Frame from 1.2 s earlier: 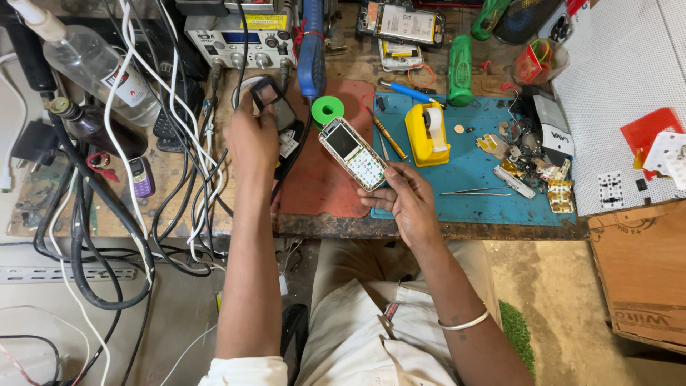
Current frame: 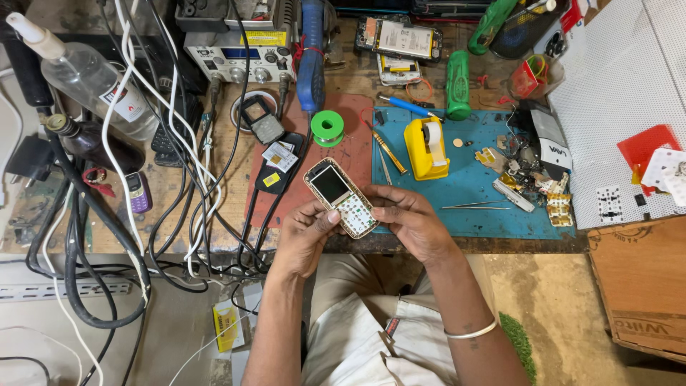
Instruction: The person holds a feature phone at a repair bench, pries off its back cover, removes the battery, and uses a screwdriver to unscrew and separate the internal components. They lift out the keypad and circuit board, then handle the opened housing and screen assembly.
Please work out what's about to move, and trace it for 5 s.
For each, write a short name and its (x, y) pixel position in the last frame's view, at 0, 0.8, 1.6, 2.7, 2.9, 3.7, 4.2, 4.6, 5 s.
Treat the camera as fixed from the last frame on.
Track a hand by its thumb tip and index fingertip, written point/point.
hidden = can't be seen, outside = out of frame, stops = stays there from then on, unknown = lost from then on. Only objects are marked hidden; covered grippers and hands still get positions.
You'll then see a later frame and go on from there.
beige feature phone: (340, 197) (348, 200) (343, 196) (319, 204) (318, 207) (322, 206) (320, 205) (358, 198) (352, 205)
left hand: (334, 213)/(342, 205) (340, 216)/(346, 210) (350, 220)/(354, 210) (309, 205)/(321, 171) (300, 200)/(321, 169) (309, 203)/(322, 166) (313, 205)/(323, 165) (291, 199)/(337, 189) (334, 187)/(348, 184)
right hand: (378, 211)/(364, 192) (361, 219)/(354, 208) (369, 216)/(356, 208) (355, 230)/(353, 218) (349, 234)/(347, 224) (354, 230)/(370, 217) (354, 230)/(362, 211) (389, 184)/(381, 172) (367, 185)/(360, 173)

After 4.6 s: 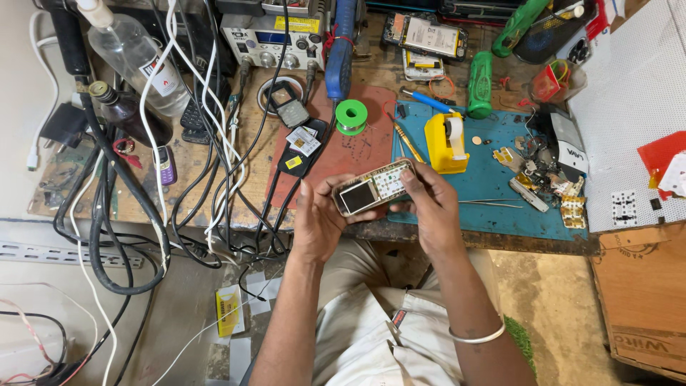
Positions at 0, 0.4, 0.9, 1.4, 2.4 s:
beige feature phone: (374, 188) (368, 195) (365, 193) (365, 205) (382, 167)
left hand: (310, 184)/(354, 178) (351, 176)/(364, 175) (349, 170)/(362, 170) (348, 177)/(365, 181) (346, 193)/(351, 156)
right hand: (406, 176)/(398, 165) (384, 176)/(377, 165) (385, 175)/(375, 163) (387, 191)/(380, 169) (404, 183)/(405, 146)

